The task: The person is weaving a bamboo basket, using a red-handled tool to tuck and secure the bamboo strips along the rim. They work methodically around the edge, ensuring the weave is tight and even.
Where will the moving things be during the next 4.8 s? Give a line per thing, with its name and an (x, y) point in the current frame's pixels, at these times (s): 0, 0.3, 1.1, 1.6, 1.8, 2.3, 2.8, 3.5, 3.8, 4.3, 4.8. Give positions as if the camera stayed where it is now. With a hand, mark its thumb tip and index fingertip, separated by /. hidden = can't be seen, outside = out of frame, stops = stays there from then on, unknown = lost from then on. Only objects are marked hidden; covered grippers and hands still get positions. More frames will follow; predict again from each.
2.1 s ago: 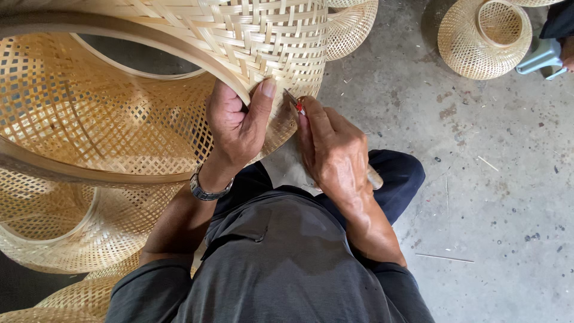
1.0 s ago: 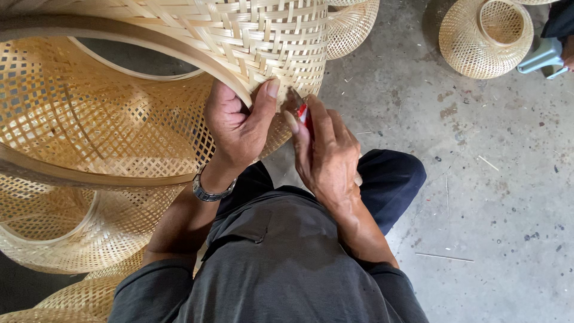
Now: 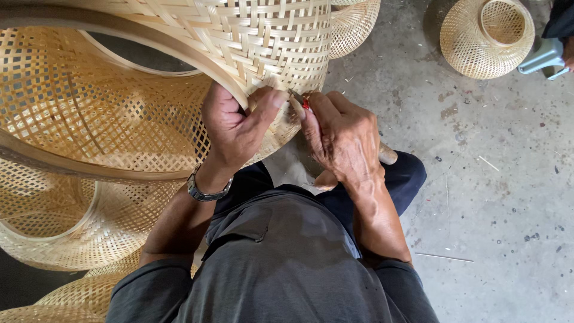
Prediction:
left hand: (277, 94)/(260, 73) (278, 86)/(262, 67) (249, 81)/(244, 64) (267, 90)/(256, 66) (268, 92)/(255, 63) (268, 91)/(255, 65) (261, 89)/(242, 57) (269, 89)/(251, 61) (270, 92)/(253, 62) (271, 90)/(255, 59) (265, 87)/(241, 55)
right hand: (300, 109)/(309, 102) (296, 108)/(309, 100) (335, 108)/(326, 92) (301, 114)/(308, 98) (301, 116)/(310, 101) (306, 115)/(310, 99) (297, 117)/(306, 101) (300, 117)/(306, 101) (302, 117)/(306, 99) stops

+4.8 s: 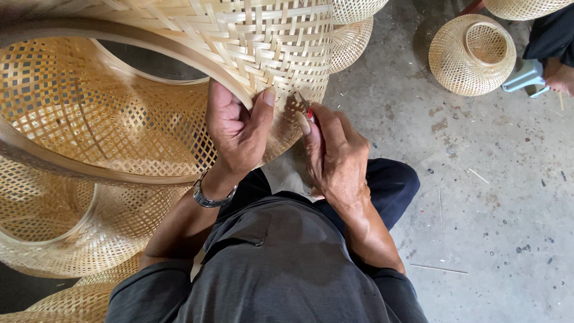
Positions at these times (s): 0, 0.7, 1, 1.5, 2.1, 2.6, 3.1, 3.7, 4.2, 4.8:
large woven bamboo basket: (163, 93) (165, 93) (166, 93) (164, 94) (162, 93) (157, 91) (165, 88) (166, 85) (177, 80) (176, 84)
red-handled knife tool: (309, 115) (301, 111) (303, 109) (302, 107) (304, 113) (305, 106) (313, 116) (317, 115) (352, 114) (333, 118)
left hand: (268, 94)/(246, 63) (270, 94)/(252, 68) (272, 94)/(255, 70) (272, 92)/(255, 67) (260, 92)/(249, 74) (234, 72)/(235, 53) (273, 75)/(244, 45) (263, 76)/(248, 51) (253, 40)/(268, 18) (271, 59)/(274, 36)
right hand: (304, 119)/(312, 104) (300, 120)/(305, 104) (303, 119)/(309, 103) (301, 115)/(310, 97) (299, 119)/(306, 104) (301, 113)/(307, 97) (308, 120)/(314, 106) (314, 123)/(323, 107) (315, 120)/(357, 71) (301, 124)/(330, 77)

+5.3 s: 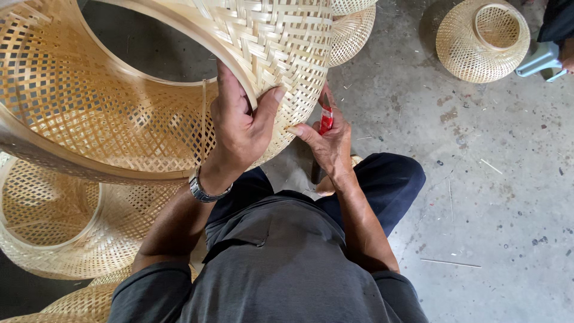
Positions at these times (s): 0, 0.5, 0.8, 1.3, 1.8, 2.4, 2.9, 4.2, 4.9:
large woven bamboo basket: (163, 90) (160, 81) (159, 67) (157, 78) (158, 77) (160, 78) (159, 82) (152, 86) (156, 86)
red-handled knife tool: (326, 122) (326, 127) (315, 130) (312, 134) (325, 177) (324, 116) (297, 117) (293, 116) (298, 108)
left hand: (278, 87)/(228, 42) (187, 6)/outside (217, 20)/(228, 5) (211, 41)/(217, 21) (224, 50)/outside (260, 65)/(224, 27) (266, 68)/(251, 48) (260, 75)/(246, 55) (268, 81)/(254, 61)
right hand: (293, 129)/(317, 81) (295, 131)/(324, 92) (285, 132)/(311, 96) (283, 138)/(307, 101) (335, 117)/(329, 102) (321, 125)/(320, 104) (294, 127)/(300, 110) (291, 123)/(298, 106) (295, 121)/(302, 98)

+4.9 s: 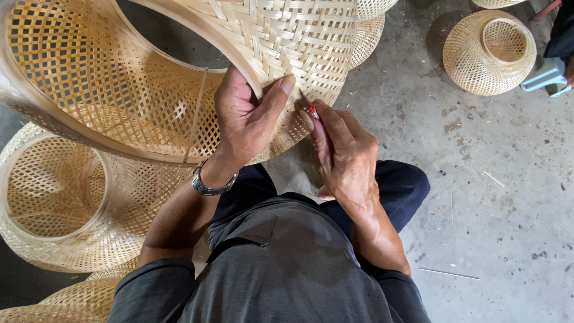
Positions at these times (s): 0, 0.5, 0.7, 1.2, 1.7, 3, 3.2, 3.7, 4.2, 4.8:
large woven bamboo basket: (177, 81) (178, 80) (178, 80) (177, 79) (174, 79) (176, 76) (181, 73) (186, 72) (190, 72) (185, 81)
red-handled knife tool: (313, 110) (313, 110) (314, 109) (308, 111) (307, 110) (338, 110) (348, 106) (359, 105) (357, 104) (338, 110)
left hand: (286, 82)/(274, 61) (286, 82)/(272, 61) (286, 83)/(271, 60) (287, 88)/(271, 62) (289, 92)/(269, 65) (291, 90)/(272, 64) (303, 89)/(277, 53) (280, 84)/(281, 74) outside (290, 59)/(259, 13)
right hand: (310, 123)/(318, 101) (314, 121)/(318, 101) (317, 118)/(317, 103) (309, 123)/(317, 102) (305, 122)/(317, 102) (333, 112)/(330, 108) (343, 110)/(339, 104) (329, 114)/(362, 64) (327, 101)/(356, 67) (335, 114)/(341, 100)

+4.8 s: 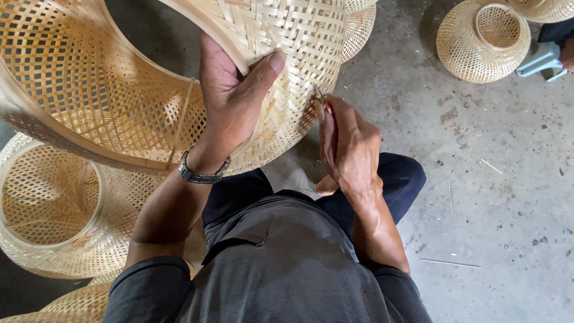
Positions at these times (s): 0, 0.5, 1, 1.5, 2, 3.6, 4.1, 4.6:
red-handled knife tool: (326, 106) (313, 108) (312, 105) (311, 109) (317, 103) (359, 87) (347, 101) (328, 115)
left hand: (275, 56)/(240, 12) (284, 69)/(265, 44) (280, 68)/(262, 42) (282, 73)/(258, 41) (280, 76)/(254, 44) (207, 61)/(227, 67) unknown
right hand: (324, 110)/(329, 96) (313, 115)/(318, 100) (312, 113)/(315, 97) (306, 111)/(311, 101) (313, 105)/(316, 96) (333, 102)/(363, 37) (324, 103)/(343, 61) (302, 113)/(325, 77)

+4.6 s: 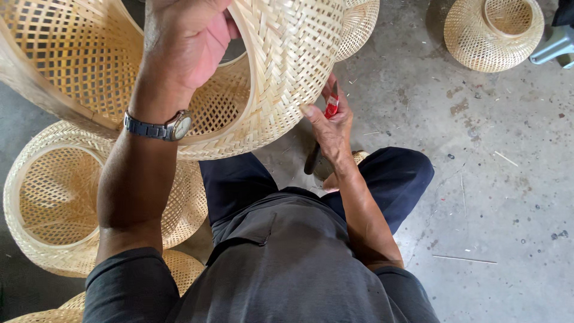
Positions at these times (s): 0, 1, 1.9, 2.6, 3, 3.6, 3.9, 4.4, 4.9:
large woven bamboo basket: (172, 72) (157, 65) (157, 69) (150, 65) (155, 67) (161, 79) (159, 82) (149, 84) (141, 88)
red-handled knife tool: (331, 109) (332, 119) (347, 97) (344, 119) (333, 126) (334, 122) (333, 117) (345, 118) (314, 120)
right hand: (304, 108)/(327, 70) (308, 120)/(321, 86) (302, 98)/(347, 41) (295, 132)/(352, 65) (299, 127)/(330, 88) (303, 121)/(335, 76) (298, 116)/(331, 69) (342, 108)/(344, 88) (309, 123)/(315, 89)

